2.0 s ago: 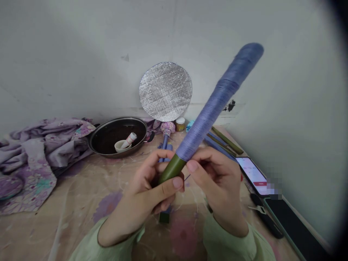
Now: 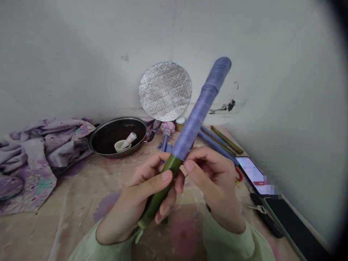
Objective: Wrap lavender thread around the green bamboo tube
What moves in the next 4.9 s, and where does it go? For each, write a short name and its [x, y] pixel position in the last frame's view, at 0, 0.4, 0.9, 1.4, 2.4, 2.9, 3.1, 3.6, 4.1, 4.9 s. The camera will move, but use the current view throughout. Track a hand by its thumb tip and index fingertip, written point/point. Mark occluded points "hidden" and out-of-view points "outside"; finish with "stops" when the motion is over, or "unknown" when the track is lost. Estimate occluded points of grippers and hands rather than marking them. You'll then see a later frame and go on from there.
green bamboo tube half wrapped in lavender thread: [186, 139] [185, 139] [184, 140] [195, 126] [195, 128] [189, 133] [189, 133] [188, 135] [198, 127] [193, 127]
lavender thread strand: [184, 165] [186, 159] [185, 175] [184, 175] [185, 176] [184, 174] [184, 175] [183, 173] [184, 175] [184, 167]
left hand: [169, 170]/[181, 170] [167, 163]/[184, 177] [171, 173]/[175, 166] [176, 166]/[185, 160] [173, 171]/[182, 167] [161, 167]/[177, 160] [161, 165]/[175, 160] [168, 169]/[176, 167] [170, 168]/[183, 172] [172, 167]/[186, 173]

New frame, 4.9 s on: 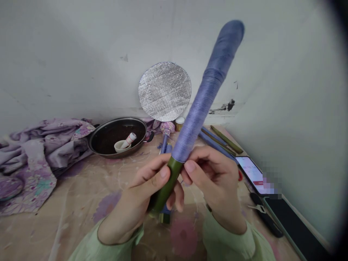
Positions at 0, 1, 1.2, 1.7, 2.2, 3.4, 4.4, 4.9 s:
green bamboo tube half wrapped in lavender thread: [194, 125] [195, 130] [192, 131] [190, 133] [195, 122] [186, 133] [185, 129] [187, 125]
lavender thread strand: [185, 165] [184, 166] [184, 165] [184, 165] [187, 174] [184, 161] [184, 163] [183, 166]
left hand: [173, 165]/[187, 171] [168, 170]/[183, 157] [166, 164]/[182, 159] [166, 168]/[183, 161] [169, 165]/[184, 168] [174, 163]/[184, 159] [184, 171]/[179, 161] [174, 162]/[186, 164]

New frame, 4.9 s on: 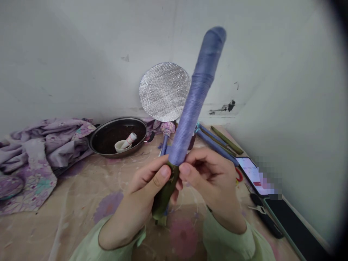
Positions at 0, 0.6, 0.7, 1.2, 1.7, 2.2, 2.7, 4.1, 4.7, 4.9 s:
green bamboo tube half wrapped in lavender thread: [186, 126] [184, 132] [184, 130] [183, 130] [188, 126] [195, 119] [189, 125] [189, 133] [191, 127] [191, 125]
lavender thread strand: [182, 167] [184, 177] [184, 176] [181, 166] [181, 178] [186, 175] [184, 177] stops
left hand: [173, 163]/[186, 165] [182, 168]/[176, 154] [179, 163]/[174, 153] [171, 161]/[175, 158] [178, 176]/[176, 151] [170, 166]/[178, 148] [177, 174]/[178, 150] [177, 170]/[179, 151] [173, 165]/[178, 149] [175, 164]/[176, 146]
right hand: [174, 168]/[186, 177] [178, 162]/[185, 172] [178, 162]/[185, 173] [176, 169]/[183, 172] [176, 165]/[184, 172] [179, 166]/[187, 173] [178, 164]/[185, 170] [179, 166]/[185, 172] [180, 160]/[187, 169] [181, 158]/[188, 166]

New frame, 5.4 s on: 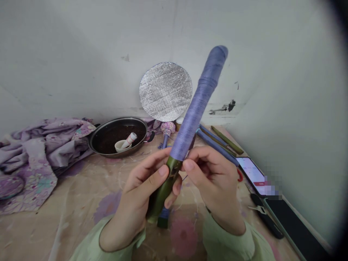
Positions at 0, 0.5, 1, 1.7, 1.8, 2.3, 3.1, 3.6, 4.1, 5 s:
green bamboo tube half wrapped in lavender thread: [187, 133] [186, 131] [184, 132] [187, 135] [184, 136] [182, 140] [179, 147] [178, 150] [182, 140] [192, 129]
lavender thread strand: [184, 177] [183, 177] [182, 179] [182, 179] [182, 179] [181, 179] [182, 164] [182, 166] [182, 163] [186, 168]
left hand: [171, 166]/[179, 152] [167, 165]/[177, 150] [177, 175]/[180, 154] [166, 165]/[180, 155] [163, 165]/[181, 158] [161, 159]/[181, 150] [163, 170]/[175, 155] [164, 167]/[181, 156] [169, 172]/[179, 163] [171, 169]/[189, 165]

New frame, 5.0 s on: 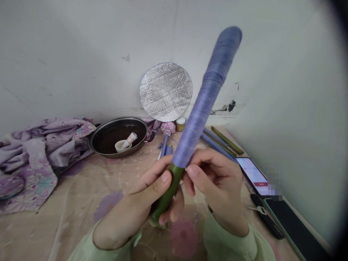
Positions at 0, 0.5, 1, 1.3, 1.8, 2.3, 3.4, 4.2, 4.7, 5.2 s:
green bamboo tube half wrapped in lavender thread: [192, 129] [186, 133] [197, 123] [191, 129] [183, 132] [189, 134] [178, 143] [182, 139] [184, 141] [185, 144]
bamboo piece wound with blue thread: [164, 213] [164, 213] [164, 213] [164, 213] [164, 213] [164, 213] hidden hidden hidden [166, 167]
lavender thread strand: [186, 169] [184, 166] [185, 169] [182, 165] [185, 178] [185, 175] [183, 163] [184, 165] [180, 177] [185, 166]
left hand: [172, 170]/[189, 166] [181, 175]/[181, 166] [177, 170]/[189, 169] [185, 175]/[181, 169] [168, 169]/[180, 168] [170, 162]/[183, 178] [164, 168]/[179, 161] [160, 165]/[181, 149] unknown
right hand: [182, 167]/[190, 178] [179, 167]/[187, 173] [180, 167]/[189, 175] [178, 162]/[188, 172] [184, 164]/[188, 172] [181, 162]/[186, 169] [181, 162]/[185, 171] [180, 162]/[184, 172] [174, 170]/[169, 171] [181, 161]/[168, 164]

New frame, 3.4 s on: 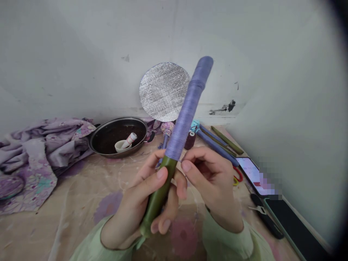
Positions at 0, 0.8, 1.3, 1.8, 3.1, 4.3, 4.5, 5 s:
green bamboo tube half wrapped in lavender thread: [177, 144] [181, 139] [182, 142] [183, 144] [185, 126] [188, 121] stops
bamboo piece wound with blue thread: hidden hidden hidden [165, 166] [154, 218] stops
lavender thread strand: [182, 162] [183, 165] [178, 177] [183, 166] [177, 180] [181, 175] [182, 176] [182, 173]
left hand: [163, 167]/[177, 161] [158, 165]/[179, 149] unknown
right hand: [180, 162]/[184, 170] [179, 162]/[183, 172] [173, 170]/[168, 171] [180, 161]/[167, 164] [177, 160]/[175, 170] [178, 160]/[183, 170] stops

